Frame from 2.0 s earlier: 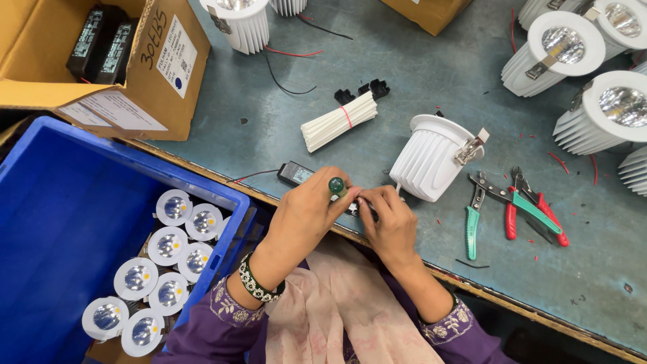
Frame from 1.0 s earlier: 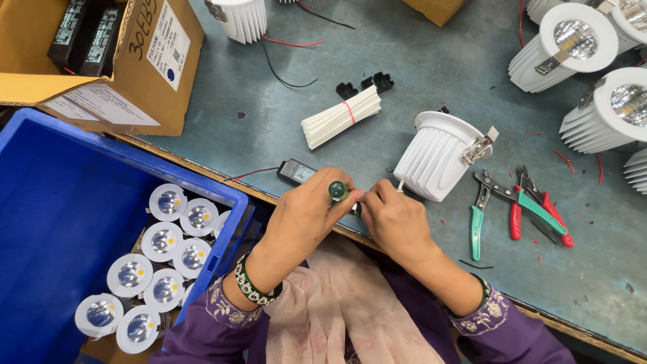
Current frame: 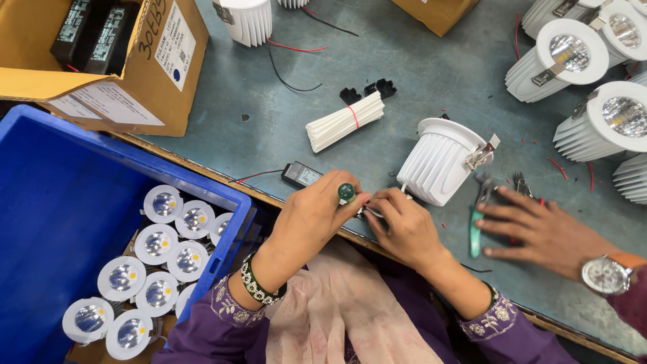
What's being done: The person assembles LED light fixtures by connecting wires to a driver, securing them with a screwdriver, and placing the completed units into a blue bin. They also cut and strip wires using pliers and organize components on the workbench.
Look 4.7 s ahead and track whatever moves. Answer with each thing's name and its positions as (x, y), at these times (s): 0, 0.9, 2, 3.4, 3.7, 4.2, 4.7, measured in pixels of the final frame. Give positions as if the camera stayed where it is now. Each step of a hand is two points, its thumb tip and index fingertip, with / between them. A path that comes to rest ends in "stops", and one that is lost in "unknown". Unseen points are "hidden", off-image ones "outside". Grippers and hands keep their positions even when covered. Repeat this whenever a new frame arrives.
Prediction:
green-handled screwdriver: (348, 193) (348, 195) (337, 190) (387, 171) stops
black LED driver: (315, 182) (316, 181) (337, 195) (354, 219) (354, 219) (370, 211) (328, 212)
small black terminal cover: (350, 96) (350, 96) (350, 96) (344, 85) (378, 199) (394, 235) (367, 200)
left hand: (367, 198)/(353, 191) (369, 198)/(355, 190) (359, 193)/(348, 185) (346, 97)/(339, 78) (361, 197)/(380, 192) (372, 237)/(385, 219) (336, 226)/(348, 198)
right hand: (367, 211)/(373, 205) (369, 207)/(373, 206) (375, 218)/(380, 200) (396, 236)/(400, 229) (404, 244)/(404, 228) (381, 250)/(385, 222) (371, 205)/(371, 187)

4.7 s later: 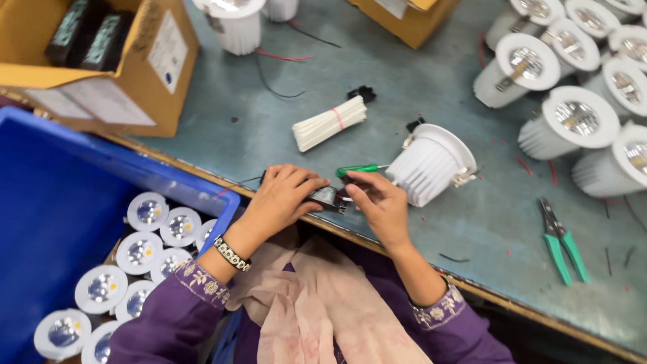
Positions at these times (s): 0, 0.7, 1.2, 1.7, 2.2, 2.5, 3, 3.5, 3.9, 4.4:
right hand: (348, 189)/(348, 174) (341, 209)/(345, 183) (335, 204)/(346, 178) (335, 204)/(348, 182) (331, 201)/(337, 180) (334, 204)/(340, 185) (334, 213)/(340, 189) (343, 199)/(342, 179) (340, 203)/(339, 183) (337, 203)/(337, 166)

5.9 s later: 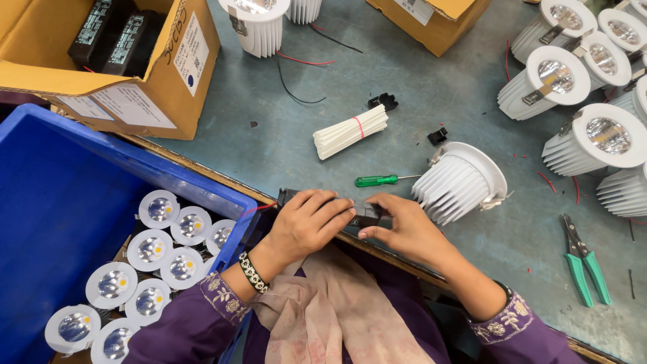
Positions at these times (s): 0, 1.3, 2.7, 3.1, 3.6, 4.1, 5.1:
white finned LED downlight: (460, 183) (460, 183) (473, 201) (432, 185) (2, 247) outside (147, 362)
black LED driver: (336, 209) (353, 226) (382, 309) (345, 305) outside outside outside
small black terminal cover: (378, 215) (380, 225) (395, 281) (364, 275) hidden hidden hidden
left hand: (337, 223)/(349, 208) (350, 240)/(355, 214) (470, 248)/(468, 161) (440, 216)/(405, 152) outside outside outside
right hand: (358, 235)/(365, 205) (373, 233)/(376, 209) (463, 241)/(472, 234) (452, 224)/(463, 217) (300, 298)/(290, 269) outside/(121, 355) outside/(134, 339)

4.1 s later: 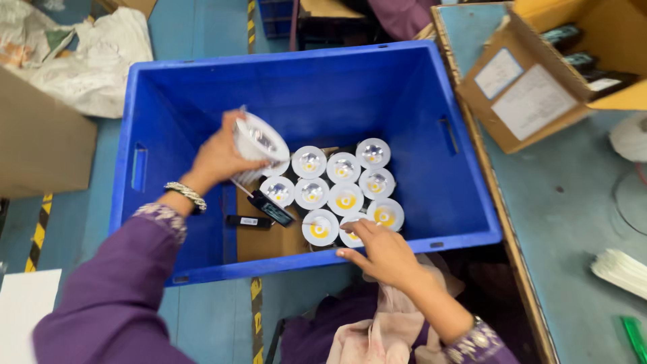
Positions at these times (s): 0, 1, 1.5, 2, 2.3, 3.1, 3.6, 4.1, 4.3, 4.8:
white finned LED downlight: (259, 147) (280, 230) (290, 229) (285, 226) (287, 223) (291, 210) stops
black LED driver: (271, 208) (249, 217) (248, 220) (248, 220) (248, 220) (260, 214) (266, 229) stops
black LED driver: (249, 221) (249, 221) (249, 221) (249, 221) (249, 221) (249, 221) (249, 221) (237, 208) (230, 220) (225, 214)
left hand: (268, 164)/(243, 114) (264, 247)/(263, 238) (299, 234)/(275, 219) (276, 235)/(276, 222) (273, 232)/(274, 218) (265, 230)/(248, 212) (270, 235)/(257, 219) (250, 228)/(252, 201) (250, 213)/(249, 209) (251, 210)/(250, 207)

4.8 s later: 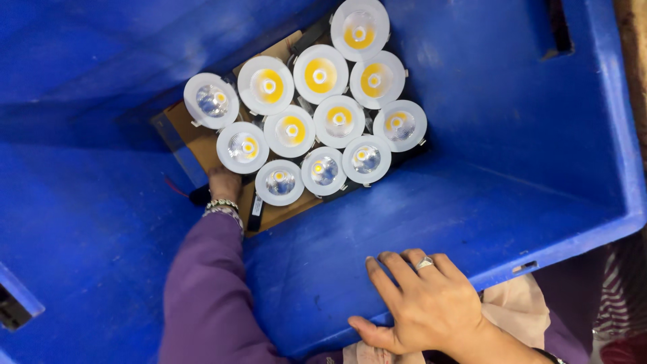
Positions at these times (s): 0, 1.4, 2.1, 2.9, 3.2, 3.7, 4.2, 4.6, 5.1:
black LED driver: (256, 210) (256, 210) (256, 210) (256, 210) (263, 202) (271, 201) (270, 202) (268, 197) (265, 198)
left hand: (237, 180)/(233, 176) (275, 182)/(265, 172) (283, 191)/(260, 173) (307, 209)/(300, 194) (270, 213)/(247, 199) (284, 195)/(251, 192) (285, 202)/(271, 196) (308, 204)/(309, 193) (303, 204)/(309, 195)

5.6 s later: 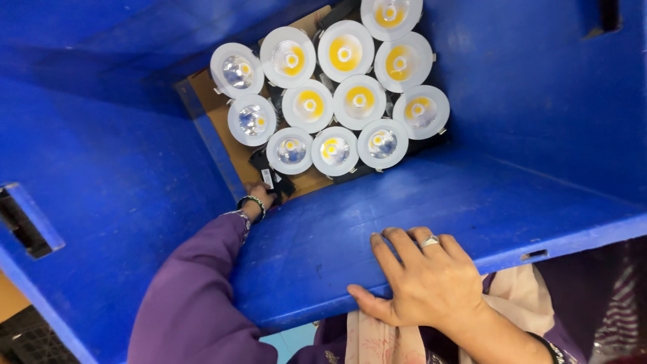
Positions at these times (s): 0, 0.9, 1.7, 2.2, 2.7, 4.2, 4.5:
white finned LED downlight: (290, 151) (298, 173) stops
black LED driver: (269, 180) hidden (266, 177) (266, 177) (269, 164) (273, 164) (267, 163)
left hand: (279, 192)/(269, 176) (281, 173)/(282, 155) (253, 132)/(242, 125) (251, 137)/(238, 134) (282, 160)/(262, 155) (292, 189)/(272, 160) (273, 182)/(262, 167)

